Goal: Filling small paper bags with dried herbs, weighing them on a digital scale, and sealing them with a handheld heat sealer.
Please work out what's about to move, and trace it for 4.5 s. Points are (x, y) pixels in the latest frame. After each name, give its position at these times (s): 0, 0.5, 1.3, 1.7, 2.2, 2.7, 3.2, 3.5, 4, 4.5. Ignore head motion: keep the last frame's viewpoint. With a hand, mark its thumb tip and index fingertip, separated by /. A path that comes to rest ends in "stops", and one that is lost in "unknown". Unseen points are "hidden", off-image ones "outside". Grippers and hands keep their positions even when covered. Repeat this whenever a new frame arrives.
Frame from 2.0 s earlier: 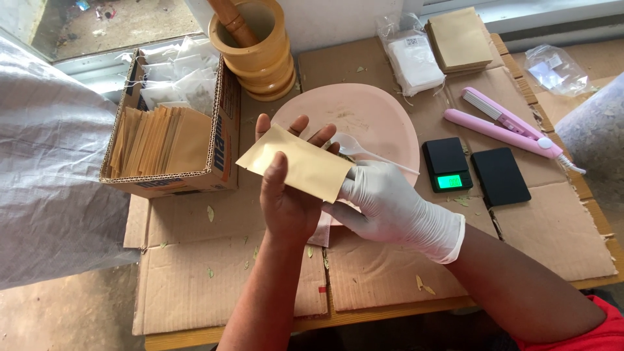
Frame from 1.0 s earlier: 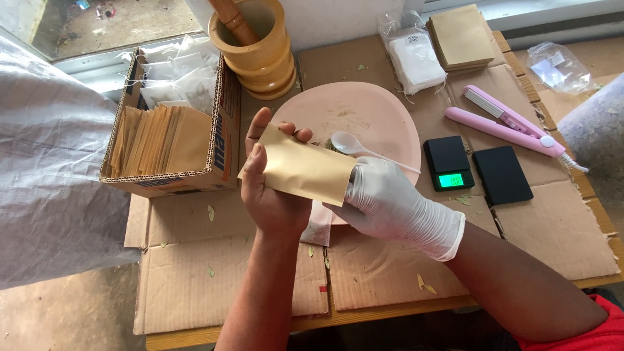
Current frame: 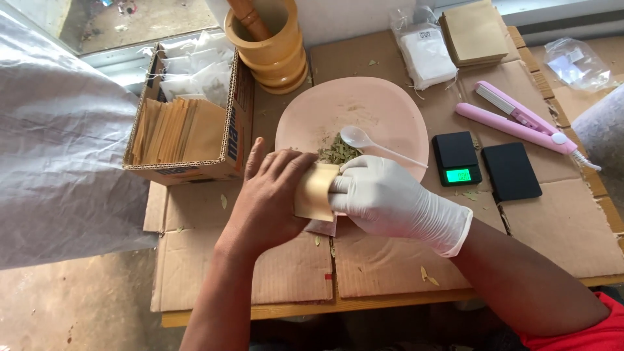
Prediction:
brown kraft paper pouch: (312, 191) (285, 190) (272, 193) (280, 190) (295, 191) (295, 192) (297, 191) (298, 191) (303, 190) (315, 188)
white herb-filled tea bag: (323, 222) (323, 222) (316, 225) (342, 201) (339, 197) (333, 190) (332, 189) (332, 189) (336, 190) (345, 194)
left hand: (316, 208)/(315, 158) (296, 210)/(285, 160) (286, 211)/(270, 162) (293, 209)/(275, 160) (308, 211)/(291, 161) (310, 213)/(293, 161) (311, 213)/(295, 160) (311, 214)/(295, 159) (312, 214)/(297, 157) (323, 220)/(315, 153)
right hand: (341, 192)/(343, 207) (336, 171)/(323, 157) (317, 209)/(303, 190) (337, 187)/(331, 182) (358, 166)/(353, 156) (349, 160)/(345, 155) (353, 160)/(353, 157) (354, 161)/(354, 159) (347, 172)/(355, 164) (347, 171)/(354, 155)

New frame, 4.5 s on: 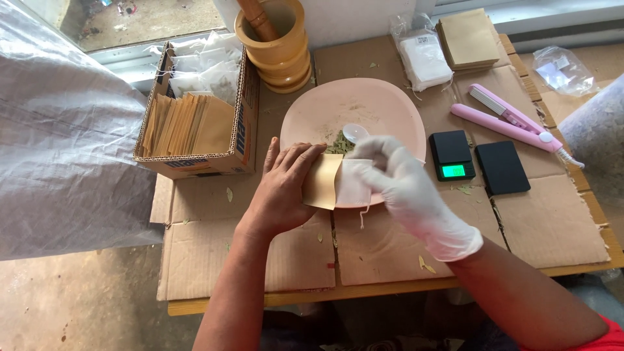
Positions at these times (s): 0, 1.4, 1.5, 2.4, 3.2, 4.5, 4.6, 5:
brown kraft paper pouch: (321, 180) (350, 174) (352, 175) (316, 140) (322, 144) (326, 145) stops
white herb-filled tea bag: (352, 182) (379, 194) (379, 197) hidden hidden hidden hidden hidden
left hand: (327, 212)/(322, 147) (328, 196)/(366, 146) (326, 196)/(367, 147) (294, 127)/(286, 94) (299, 130)/(300, 97) (305, 133)/(306, 99) stops
right hand: (353, 162)/(358, 149) (380, 192)/(370, 182) (382, 187)/(375, 187) (341, 182)/(337, 165) (350, 182)/(346, 168) (357, 165)/(336, 148) (356, 172)/(338, 158) (358, 170)/(341, 157)

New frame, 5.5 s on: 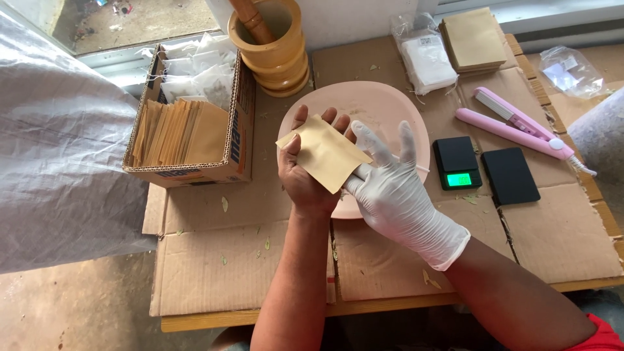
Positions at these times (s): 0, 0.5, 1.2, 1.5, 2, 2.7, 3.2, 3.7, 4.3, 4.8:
brown kraft paper pouch: (325, 153) (324, 151) (313, 150) (312, 150) (321, 151) (321, 151) (324, 152) (317, 150) (326, 137) (356, 109)
left hand: (299, 139)/(304, 108) (295, 137)/(302, 109) (284, 137)/(292, 109) (282, 137)/(290, 110) (290, 137)/(298, 111) (292, 139)/(299, 112) (293, 136)/(303, 114) (285, 139)/(295, 115) (292, 140)/(276, 110) (359, 150)/(325, 112)
right hand: (355, 178)/(337, 166) (354, 180)/(335, 164) (357, 182)/(348, 172) (339, 190)/(341, 175) (345, 170)/(345, 167) (347, 175)/(341, 168) (332, 198)/(356, 175) (350, 184)/(345, 156) (349, 163)/(350, 167) (404, 97)/(400, 97)

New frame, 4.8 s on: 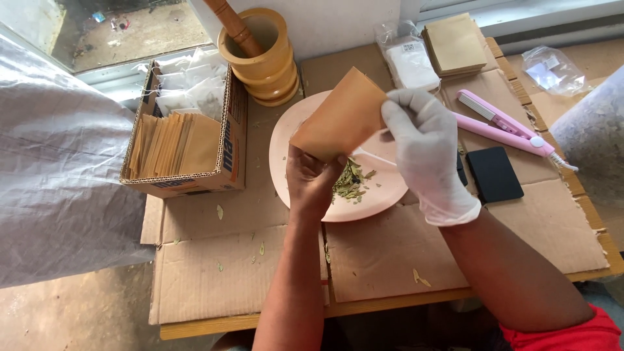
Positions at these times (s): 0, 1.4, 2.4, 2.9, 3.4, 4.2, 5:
brown kraft paper pouch: (340, 117) (342, 163) stops
left hand: (346, 156)/(312, 120) (323, 145)/(328, 147) (321, 143)/(324, 147) (330, 144)/(329, 148) (338, 145)/(333, 146) (326, 145)/(327, 150) (330, 144)/(328, 146)
right hand: (384, 104)/(380, 104) (354, 136)/(353, 133) (349, 137)/(352, 134) (351, 135)/(355, 131) (351, 136)/(356, 131) (346, 139)/(349, 132) (348, 137)/(351, 130)

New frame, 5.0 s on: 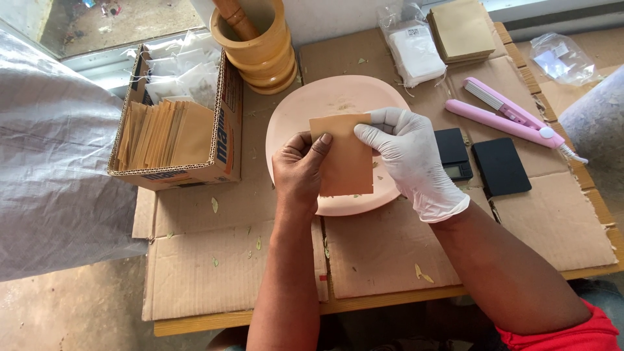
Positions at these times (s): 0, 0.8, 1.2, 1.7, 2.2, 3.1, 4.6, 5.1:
pink handheld heat sealer: (504, 116) (512, 109) (515, 110) (514, 108) (439, 110) (388, 135) stops
right hand: (349, 127)/(353, 120) (480, 105)/(502, 112) (481, 115)/(498, 85) (482, 120)/(501, 92) (416, 127)/(408, 109) (368, 151)/(360, 114) (371, 150)/(362, 117) (371, 148)/(362, 119)

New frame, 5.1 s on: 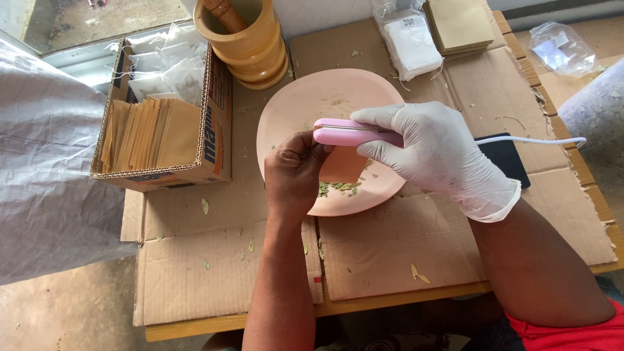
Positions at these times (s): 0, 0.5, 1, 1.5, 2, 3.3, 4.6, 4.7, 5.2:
left hand: (330, 141)/(329, 134) (331, 142)/(330, 133) (330, 141)/(328, 135) (334, 142)/(328, 120) (327, 143)/(322, 123) (328, 143)/(321, 124) (334, 150)/(334, 141) stops

